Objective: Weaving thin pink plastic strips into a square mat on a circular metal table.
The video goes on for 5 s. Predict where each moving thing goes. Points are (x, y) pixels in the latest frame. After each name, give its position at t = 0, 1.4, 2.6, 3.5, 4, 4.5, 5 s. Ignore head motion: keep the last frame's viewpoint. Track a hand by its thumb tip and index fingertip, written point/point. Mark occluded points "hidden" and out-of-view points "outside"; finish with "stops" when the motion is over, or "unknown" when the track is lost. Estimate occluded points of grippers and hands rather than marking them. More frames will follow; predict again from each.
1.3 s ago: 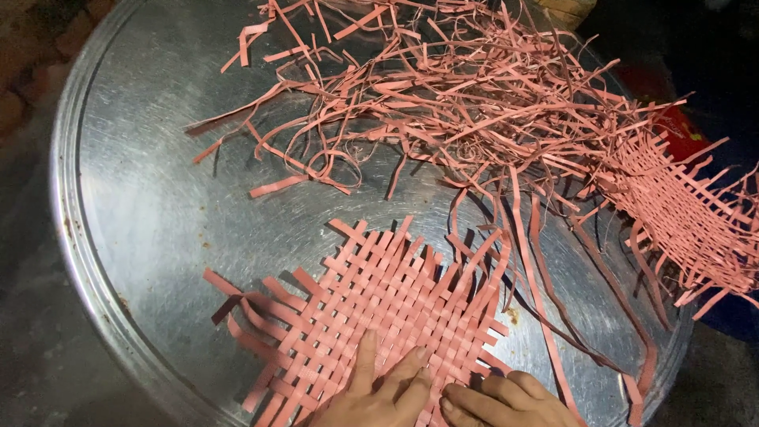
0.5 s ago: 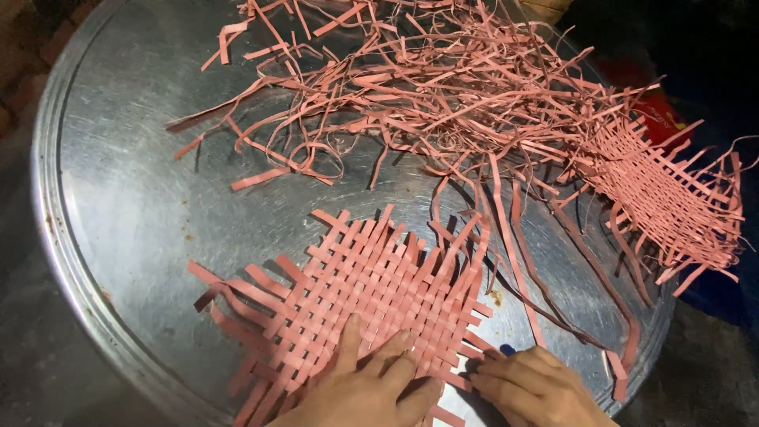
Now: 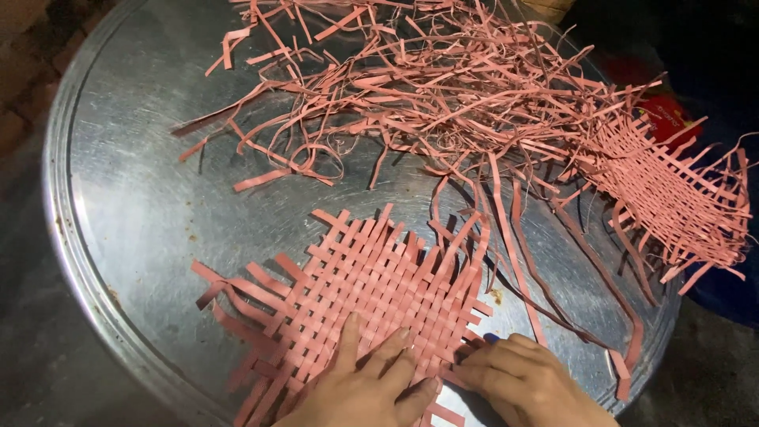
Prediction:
left hand: outside/(434, 381) outside/(424, 393) outside outside outside outside outside
right hand: (476, 385)/(455, 374) (503, 416)/(490, 398) unknown

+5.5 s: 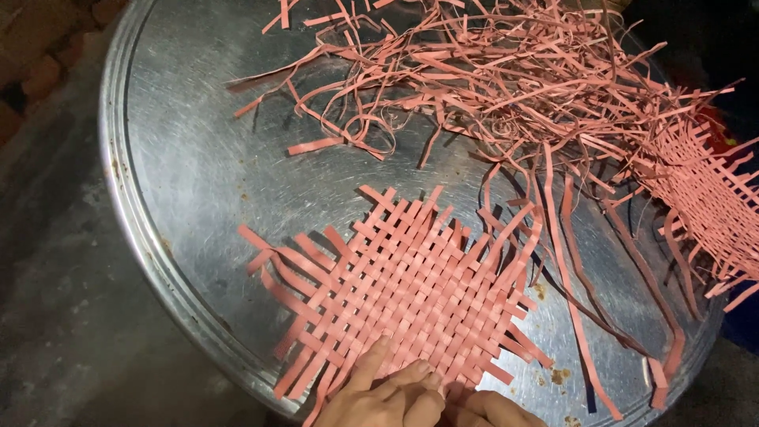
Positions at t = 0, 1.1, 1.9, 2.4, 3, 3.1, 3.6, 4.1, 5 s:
left hand: outside/(437, 407) outside/(426, 404) outside/(431, 395) outside/(428, 395) outside/(431, 416) outside/(429, 414) outside/(432, 409) outside/(436, 408) (442, 425)/(431, 414)
right hand: (447, 394)/outside (445, 424)/(438, 426) (445, 419)/(444, 409) (449, 405)/(453, 412) (447, 408)/(444, 419) (445, 403)/(445, 414) (454, 422)/(445, 416) (450, 412)/(450, 414) (445, 395)/(450, 387)

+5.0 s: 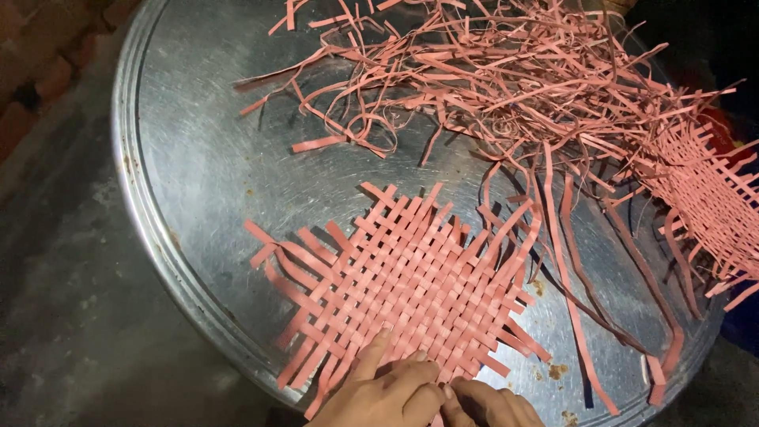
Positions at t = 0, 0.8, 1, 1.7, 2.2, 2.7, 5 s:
square woven pink mat: (409, 292) (403, 294) (405, 294) (405, 299) (405, 306) (392, 303) (521, 179)
left hand: (440, 418)/(429, 407) outside/(446, 407) outside/(448, 405) outside/(447, 416) outside outside/(387, 420) (258, 385)/(245, 336)
right hand: (444, 391)/(450, 384) (461, 425)/(450, 397) outside/(462, 400) (523, 410)/(519, 389) outside (493, 404)/(494, 404) (584, 293)/(550, 260)

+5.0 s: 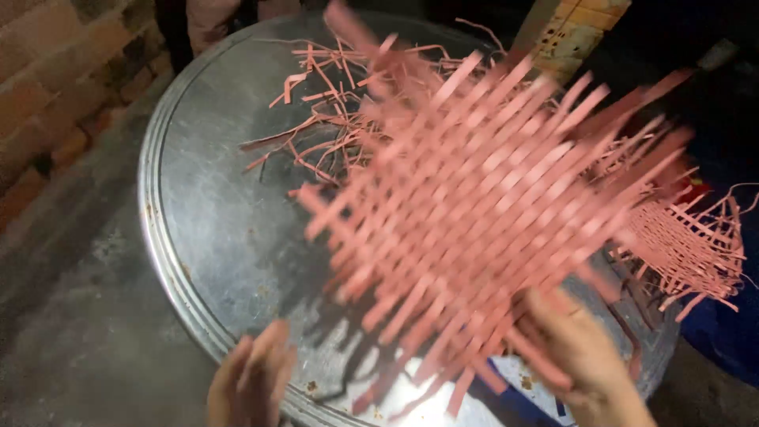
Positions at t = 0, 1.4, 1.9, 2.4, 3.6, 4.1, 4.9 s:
square woven pink mat: (474, 208) (403, 320) (400, 313) stops
left hand: (256, 393)/(245, 351) (315, 386)/(280, 333) outside/(393, 408) outside/(435, 413) (447, 424)/(429, 402) (443, 420)/(426, 403) (449, 423)/(431, 409)
right hand: (531, 297)/(506, 274) (513, 337)/(480, 353) (523, 380)/(494, 365) (521, 382)/(498, 389) (451, 370)/(459, 373) (446, 372)/(447, 362) (450, 393)/(433, 370)

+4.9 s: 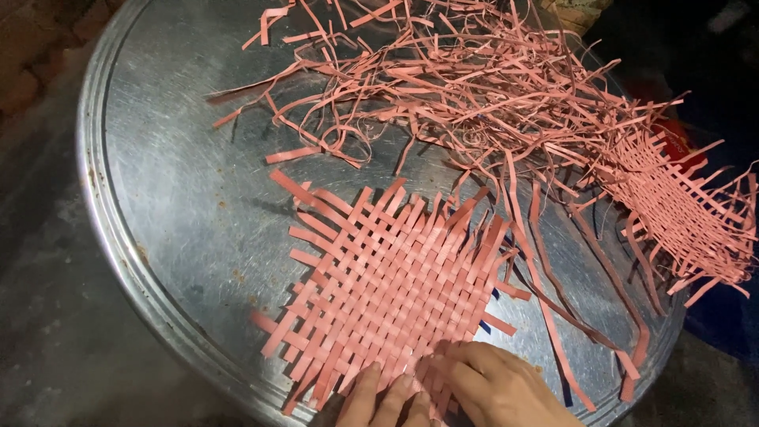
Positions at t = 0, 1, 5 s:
left hand: (449, 426)/(429, 409) (439, 416)/(422, 390) (439, 400)/(421, 392)
right hand: (448, 387)/(430, 362) (447, 384)/(442, 368) (462, 402)/(458, 383)

